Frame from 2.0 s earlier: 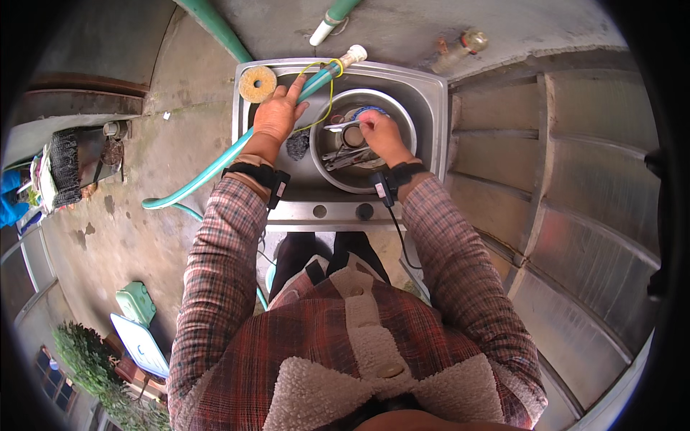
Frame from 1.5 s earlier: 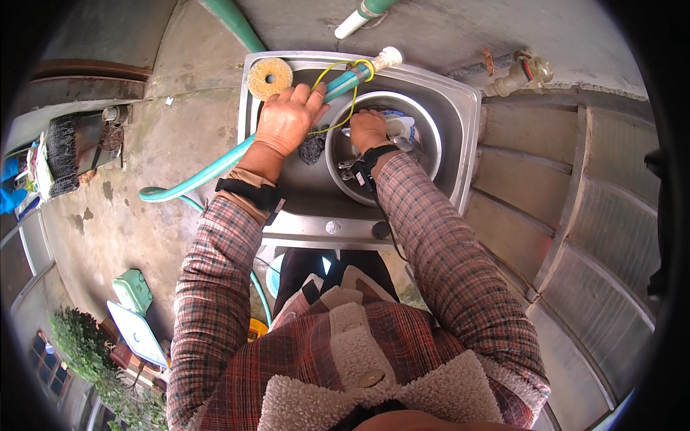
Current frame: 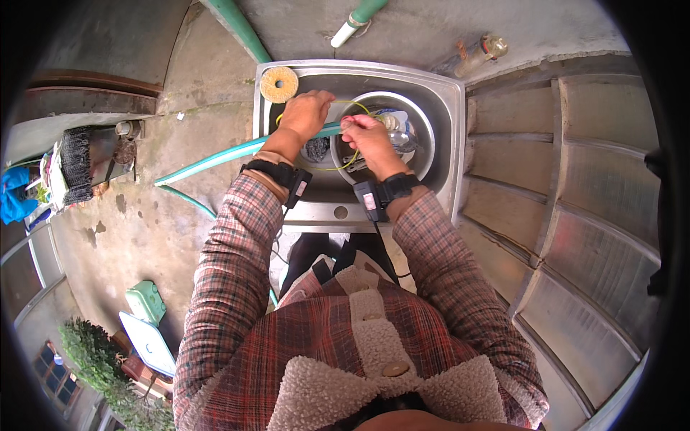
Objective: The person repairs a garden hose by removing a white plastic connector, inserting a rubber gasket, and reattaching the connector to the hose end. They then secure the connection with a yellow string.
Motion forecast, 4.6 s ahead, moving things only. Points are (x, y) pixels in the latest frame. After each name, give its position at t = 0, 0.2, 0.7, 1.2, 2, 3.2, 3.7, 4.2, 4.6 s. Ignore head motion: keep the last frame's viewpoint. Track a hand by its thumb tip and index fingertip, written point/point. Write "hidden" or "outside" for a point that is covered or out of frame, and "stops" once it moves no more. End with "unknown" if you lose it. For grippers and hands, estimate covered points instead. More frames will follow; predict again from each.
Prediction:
yellow string: (357, 105) (342, 104) (564, 225) stops
white plastic split ring: (350, 124) (362, 123) (384, 124) (421, 116) (402, 106) hidden hidden hidden hidden
red rubber gasket: hidden hidden (389, 119) (388, 127) (372, 130) hidden hidden hidden hidden
left hand: (326, 103)/(331, 96) (316, 111)/(322, 100) (377, 142)/(386, 102) (386, 120)/(387, 117) (372, 118)/(378, 97) unknown
right hand: (342, 122)/(341, 123) (362, 117)/(357, 119) (381, 128)/(380, 123) (406, 138)/(403, 105) (411, 118)/(385, 87) unknown

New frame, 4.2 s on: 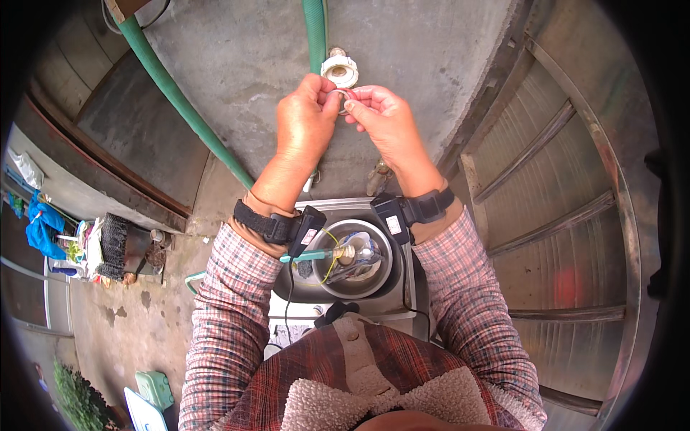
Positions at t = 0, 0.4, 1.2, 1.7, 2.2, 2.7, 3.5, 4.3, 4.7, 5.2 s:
white plastic split ring: (345, 99) (333, 92) (365, 81) (365, 82) (366, 83) (366, 83) (365, 84) (367, 81) stops
red rubber gasket: (345, 95) (335, 83) (342, 72) stops
left hand: (336, 96)/(330, 93) (326, 87)/(325, 87) (337, 78)/(330, 78) (330, 78)/(315, 69) (331, 73)/(322, 65) (333, 76)/(327, 64) (334, 80)/(335, 73) (340, 85)/(338, 77) (339, 86)/(341, 76) (335, 89)/(338, 80)
right hand: (349, 100)/(346, 94) (350, 86)/(350, 80) (345, 79)/(351, 61) (344, 75)/(352, 64) (342, 76)/(350, 63) (342, 72)/(350, 64) (348, 81)/(353, 66) stops

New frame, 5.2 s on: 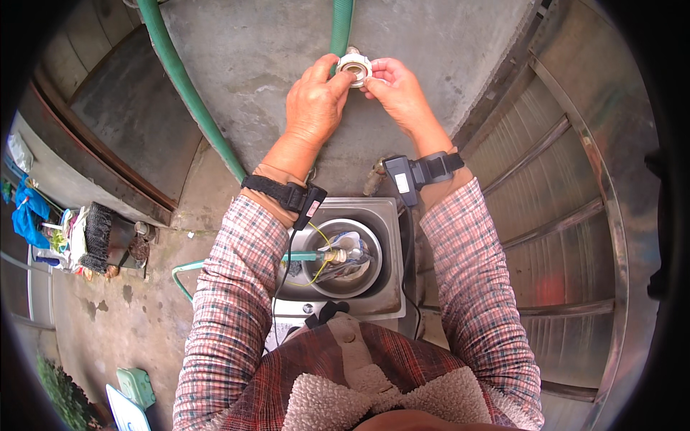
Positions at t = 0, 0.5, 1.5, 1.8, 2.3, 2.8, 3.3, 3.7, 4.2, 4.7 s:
white plastic split ring: (379, 80) (378, 80) hidden hidden (381, 101) (348, 76) stops
left hand: (346, 87)/(351, 78) (350, 82)/(344, 71) (347, 70)/(332, 65) (348, 74)/(331, 67) (367, 110)/(367, 96) (339, 82)/(337, 81) (347, 74)/(341, 73) (348, 75)/(339, 75) (347, 73)/(331, 70) (350, 72)/(332, 66)
right hand: (362, 78)/(365, 68) (356, 76)/(365, 69) (355, 74)/(365, 68) (355, 76)/(365, 69) (380, 104)/(377, 86) (382, 93)/(386, 74) (359, 77)/(361, 60) stops

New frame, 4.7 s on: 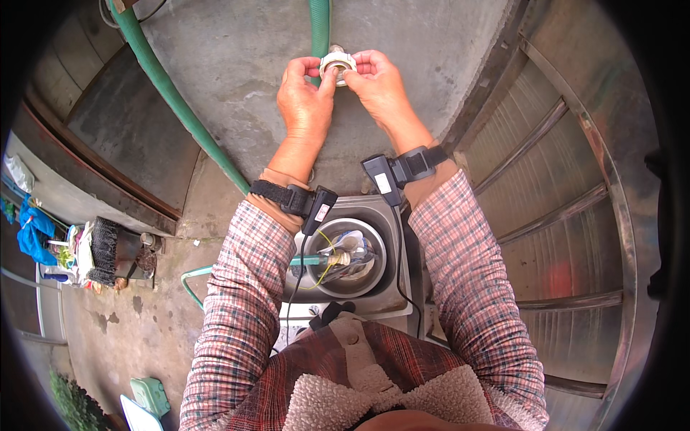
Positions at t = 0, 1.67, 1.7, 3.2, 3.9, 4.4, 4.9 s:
left hand: (335, 71)/(316, 66) (320, 88)/(326, 81) (318, 88)/(324, 82) (329, 73)/(322, 74) (331, 72)/(322, 76) (333, 72)/(327, 71) (328, 80)/(331, 76)

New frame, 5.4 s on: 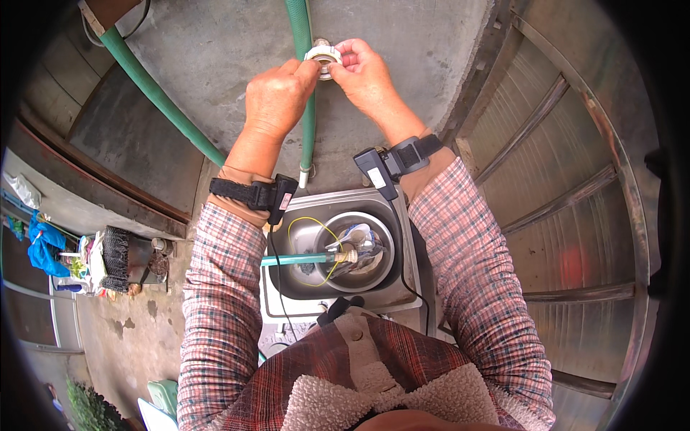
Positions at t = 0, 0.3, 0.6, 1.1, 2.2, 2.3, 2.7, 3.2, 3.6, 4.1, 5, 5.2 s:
white plastic split ring: (323, 65) (324, 63) (323, 63) (293, 67) (324, 65) (325, 64) (326, 65) (302, 94) (313, 126) (328, 175) (289, 194) (290, 194)
left hand: (311, 73)/(311, 71) (317, 77)/(320, 71) (318, 76)/(316, 75) (290, 74)/(293, 78) (316, 68)/(304, 65) (316, 68)/(302, 66) (320, 73)/(306, 69) (274, 68)/(301, 69) (334, 129)/(324, 100) (307, 196)/(309, 182) (282, 199)/(282, 191) (285, 198)/(283, 189)
right hand: (329, 66)/(332, 53) (330, 66)/(333, 53) (329, 67)/(334, 52) (331, 67)/(334, 53) (330, 64)/(336, 54) (331, 64)/(337, 53) (329, 66)/(338, 53) (329, 68)/(343, 52) (326, 127)/(323, 125) (338, 171)/(337, 164) (296, 197)/(296, 189) (297, 197)/(297, 188)

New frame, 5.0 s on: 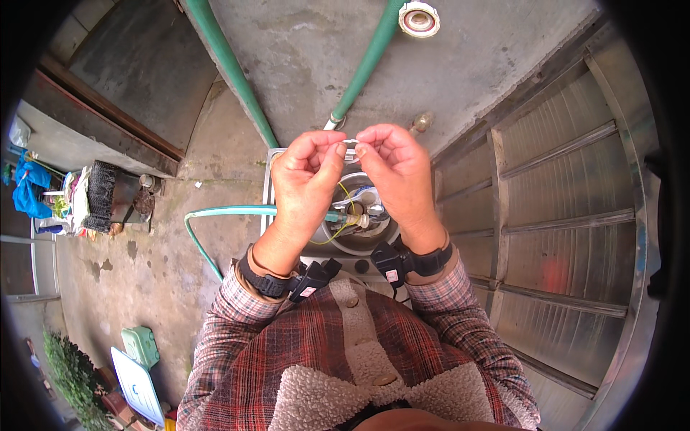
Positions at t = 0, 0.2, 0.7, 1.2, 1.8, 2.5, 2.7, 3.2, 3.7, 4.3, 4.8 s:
green garden hose with white connector: (252, 209) (252, 209) (252, 209) (252, 209) (252, 209) (252, 209) (252, 209) (252, 209) (252, 209) (266, 206) (236, 189)
yellow string: (344, 189) (344, 189) (344, 189) (344, 189) (344, 189) (344, 189) (344, 189) (344, 189) (344, 189) (320, 166) (282, 168)
white plastic split ring: (350, 142) (351, 142) (356, 144) (363, 144) (378, 141) (395, 96) (404, 60) (410, 30) (274, 177) (273, 228) (303, 228)
left hand: (342, 147)/(342, 137) (344, 145)/(343, 136) (350, 146)/(348, 139) (356, 146)/(354, 141) (371, 141)/(370, 140) (388, 86)/(387, 83) (395, 50)/(393, 44) (399, 26)/(396, 20) (261, 175)/(265, 174) (263, 225)/(266, 225) (300, 222)/(302, 217)
right hand: (358, 148)/(360, 139) (360, 148)/(362, 139) (361, 148)/(365, 138) (368, 149)/(371, 140) (382, 147)/(386, 138) (408, 96)/(404, 85) (436, 55)/(439, 42) (435, 40)/(444, 24) (379, 193)/(376, 189) (359, 206)/(352, 210) (326, 206)/(330, 196)

